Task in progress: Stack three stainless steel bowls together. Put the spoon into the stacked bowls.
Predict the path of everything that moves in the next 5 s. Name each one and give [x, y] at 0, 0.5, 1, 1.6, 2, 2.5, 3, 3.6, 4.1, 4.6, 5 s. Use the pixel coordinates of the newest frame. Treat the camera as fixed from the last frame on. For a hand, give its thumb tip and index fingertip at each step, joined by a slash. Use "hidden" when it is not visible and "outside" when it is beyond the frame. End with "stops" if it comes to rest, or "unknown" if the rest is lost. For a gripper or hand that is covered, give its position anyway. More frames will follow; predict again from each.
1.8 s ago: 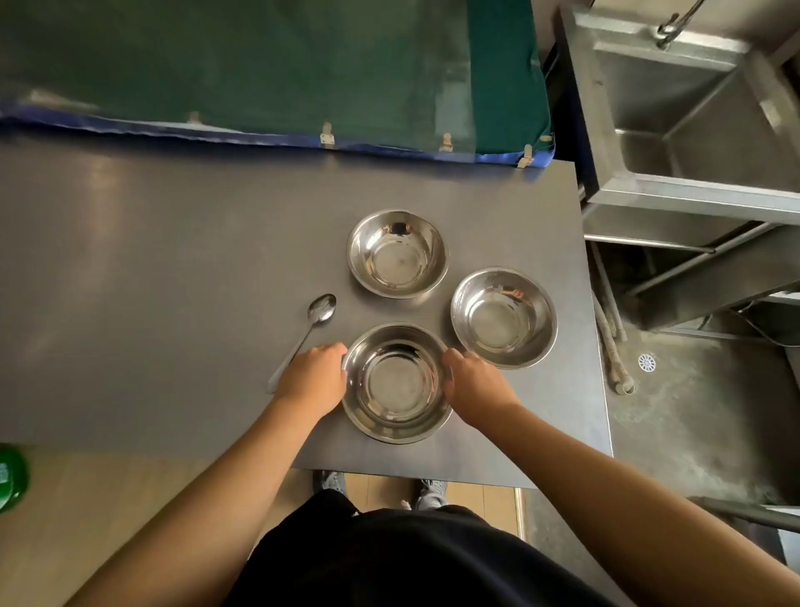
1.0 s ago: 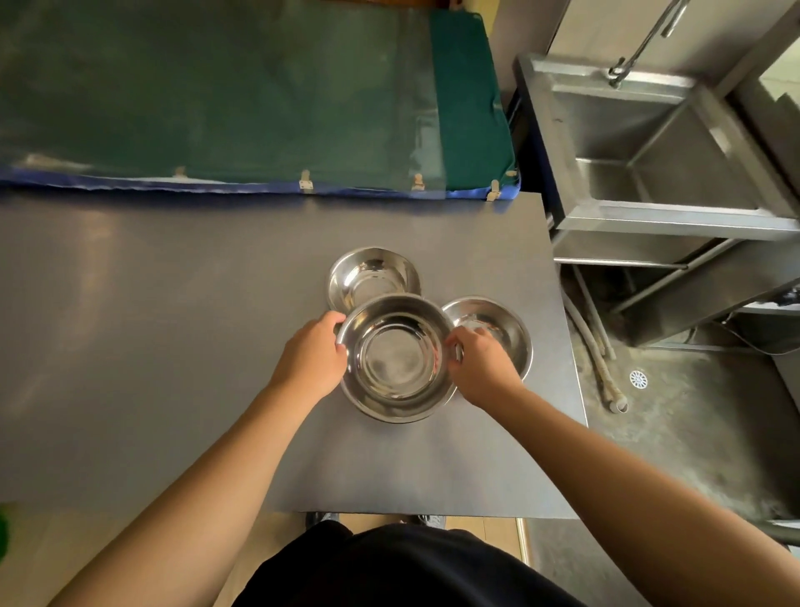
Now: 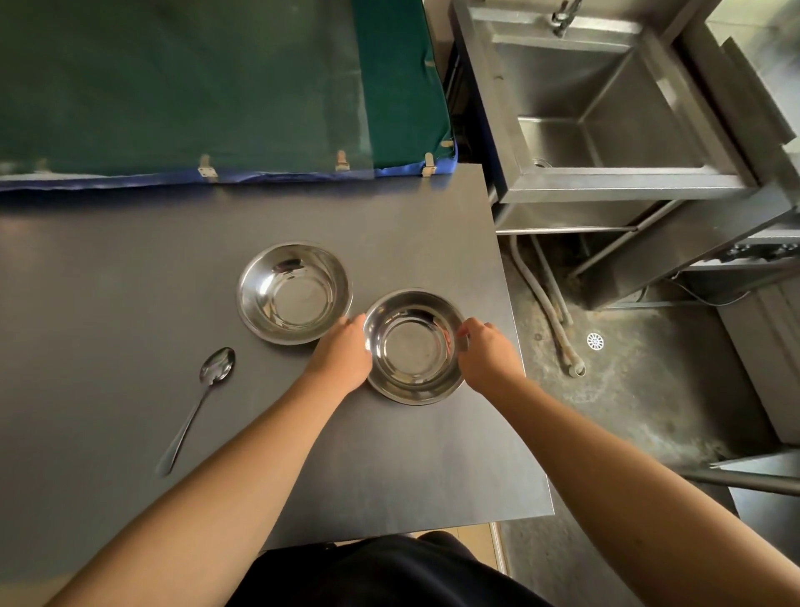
stainless steel bowl: [414, 347] [415, 347] [387, 301] [291, 287] [292, 293] [293, 299] [300, 299] [301, 359] [293, 368] [288, 375] [288, 374]
metal spoon: [200, 403] [200, 403] [200, 403] [200, 403] [200, 403] [200, 403] [189, 388] [189, 401] [177, 396] [246, 403] [259, 399]
left hand: [362, 348]/[364, 324] [377, 349]/[367, 325] [349, 302]/[332, 272] [244, 291]/[236, 271] [248, 301]/[242, 281] [233, 329]/[222, 302] [197, 406]/[187, 392] [185, 416]/[186, 415] [188, 402]/[186, 402] [254, 408]/[250, 407] [253, 399]/[258, 398]
right hand: [466, 336]/[462, 332] [466, 346]/[464, 332] [435, 291]/[441, 283] [342, 279]/[341, 268] [346, 295]/[345, 275] [350, 306]/[347, 282] [345, 319]/[355, 293] [349, 367]/[350, 337] [340, 382]/[346, 350] [335, 397]/[345, 364] [334, 399]/[345, 365]

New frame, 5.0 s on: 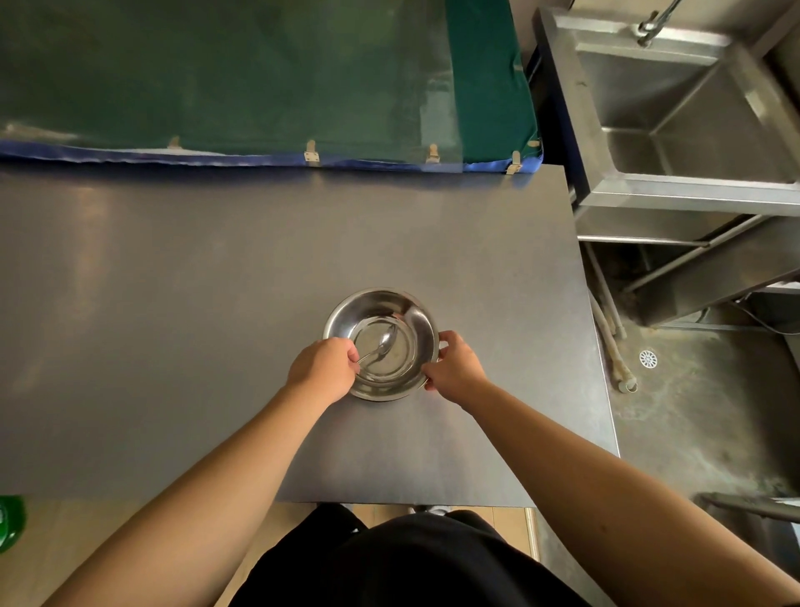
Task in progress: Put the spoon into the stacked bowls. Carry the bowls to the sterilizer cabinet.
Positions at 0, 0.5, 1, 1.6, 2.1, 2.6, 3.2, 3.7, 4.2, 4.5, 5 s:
stainless steel bowl: [381, 344] [382, 344] [379, 351] [464, 379] [798, 540] outside hidden hidden hidden hidden hidden
metal spoon: [366, 359] [367, 355] [357, 361] [440, 391] [787, 557] outside outside hidden hidden hidden hidden
left hand: [352, 362]/[355, 362] [347, 340]/[333, 316] [350, 339]/[338, 332] [434, 342]/[427, 332] [751, 457]/[719, 419] outside unknown
right hand: [424, 371]/[433, 342] [419, 357]/[436, 336] [419, 367]/[435, 350] [504, 407]/[526, 394] outside outside unknown

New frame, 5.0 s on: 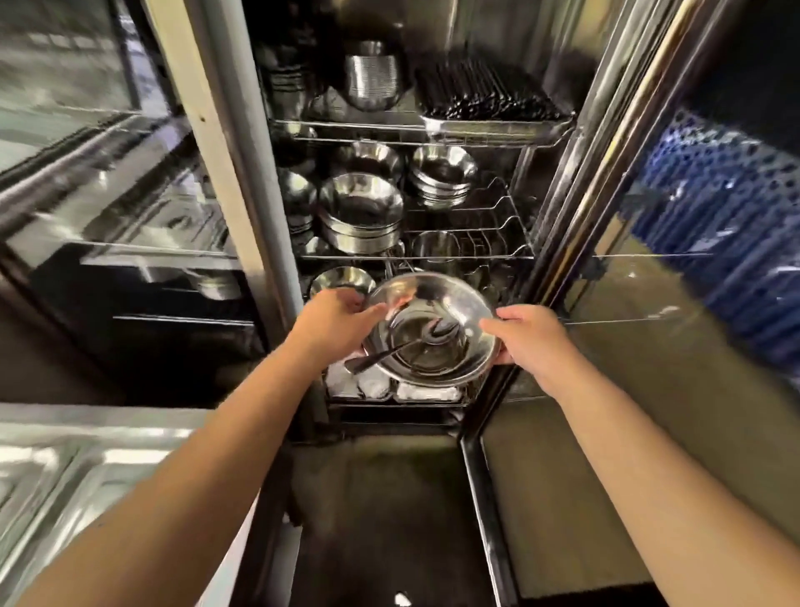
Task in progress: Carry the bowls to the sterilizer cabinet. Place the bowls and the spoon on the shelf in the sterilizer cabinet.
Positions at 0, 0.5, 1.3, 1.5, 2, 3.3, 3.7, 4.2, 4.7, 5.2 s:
stainless steel bowl: [431, 329] [464, 254] [476, 225] stops
metal spoon: [404, 345] [447, 266] [462, 234] [463, 234] [458, 235] [440, 275] [413, 290] [407, 304] [408, 301] hidden
left hand: [390, 305]/[368, 320] [435, 234]/[419, 254] [456, 216]/[437, 217] [457, 216]/[446, 223] [459, 217]/[448, 211] [404, 290]/[404, 247] [403, 288]/[403, 246] [405, 283]/[401, 247] [406, 287]/[401, 247] [436, 257]/[424, 240]
right hand: [481, 323]/[488, 323] [502, 249]/[514, 257] [502, 212]/[510, 222] [500, 213]/[511, 222] [477, 231]/[465, 219] [438, 265]/[431, 261] [424, 291]/[413, 284] [430, 306]/[416, 300] [419, 304]/[415, 298] [459, 256]/[465, 267]

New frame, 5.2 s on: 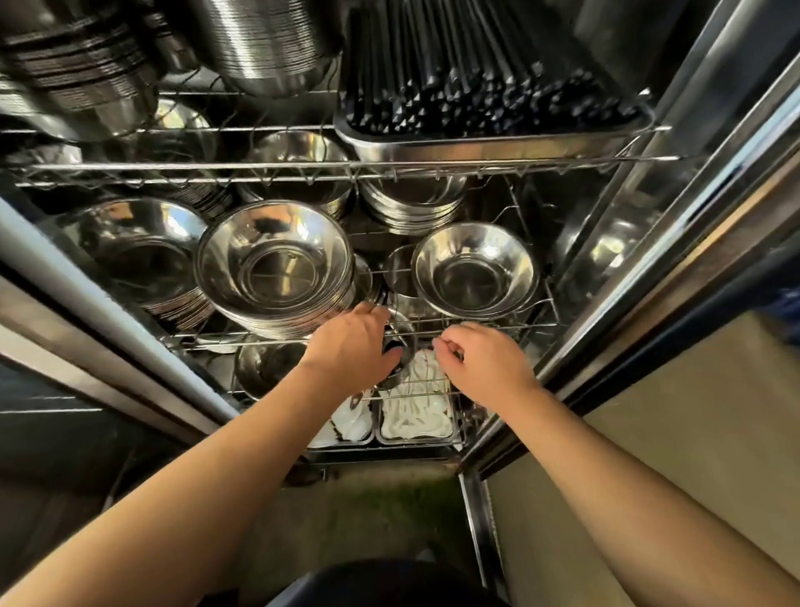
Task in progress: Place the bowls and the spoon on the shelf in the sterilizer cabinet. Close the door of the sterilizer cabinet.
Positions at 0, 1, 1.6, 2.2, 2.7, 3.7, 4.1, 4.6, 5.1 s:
stainless steel bowl: [475, 270] [451, 278] [427, 280] stops
glass sterilizer cabinet door: [700, 419] [700, 419] [700, 419] [700, 419] [700, 419] outside outside outside hidden
left hand: [403, 345]/[385, 309] [445, 327]/[405, 269] [425, 332]/[380, 274] [417, 334]/[384, 279] [466, 412]/[443, 365] unknown
right hand: [440, 340]/[450, 356] [465, 292]/[509, 260] [437, 296]/[481, 263] [441, 308]/[472, 269] [517, 404]/[530, 370] unknown

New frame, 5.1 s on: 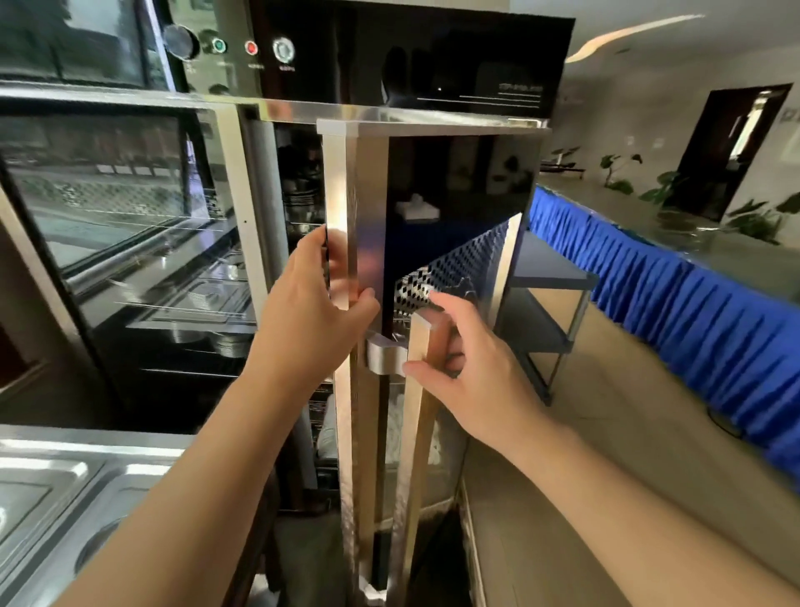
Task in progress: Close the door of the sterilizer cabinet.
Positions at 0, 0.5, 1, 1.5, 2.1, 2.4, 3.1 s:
glass sterilizer cabinet door: [431, 344] [386, 290] [376, 267] [380, 264] [379, 256] [383, 258] [384, 265]
left hand: [373, 291]/[354, 256] [269, 237]/[263, 219] [253, 215]/[246, 197] [258, 259]/[241, 234] [262, 263]/[248, 238] [264, 263]/[250, 236] [261, 250]/[248, 229]
right hand: [405, 366]/[427, 292] [270, 296]/[295, 267] [255, 297]/[267, 303] [254, 299]/[266, 299] [260, 288]/[266, 284] [264, 284]/[269, 278] [256, 287]/[270, 281]

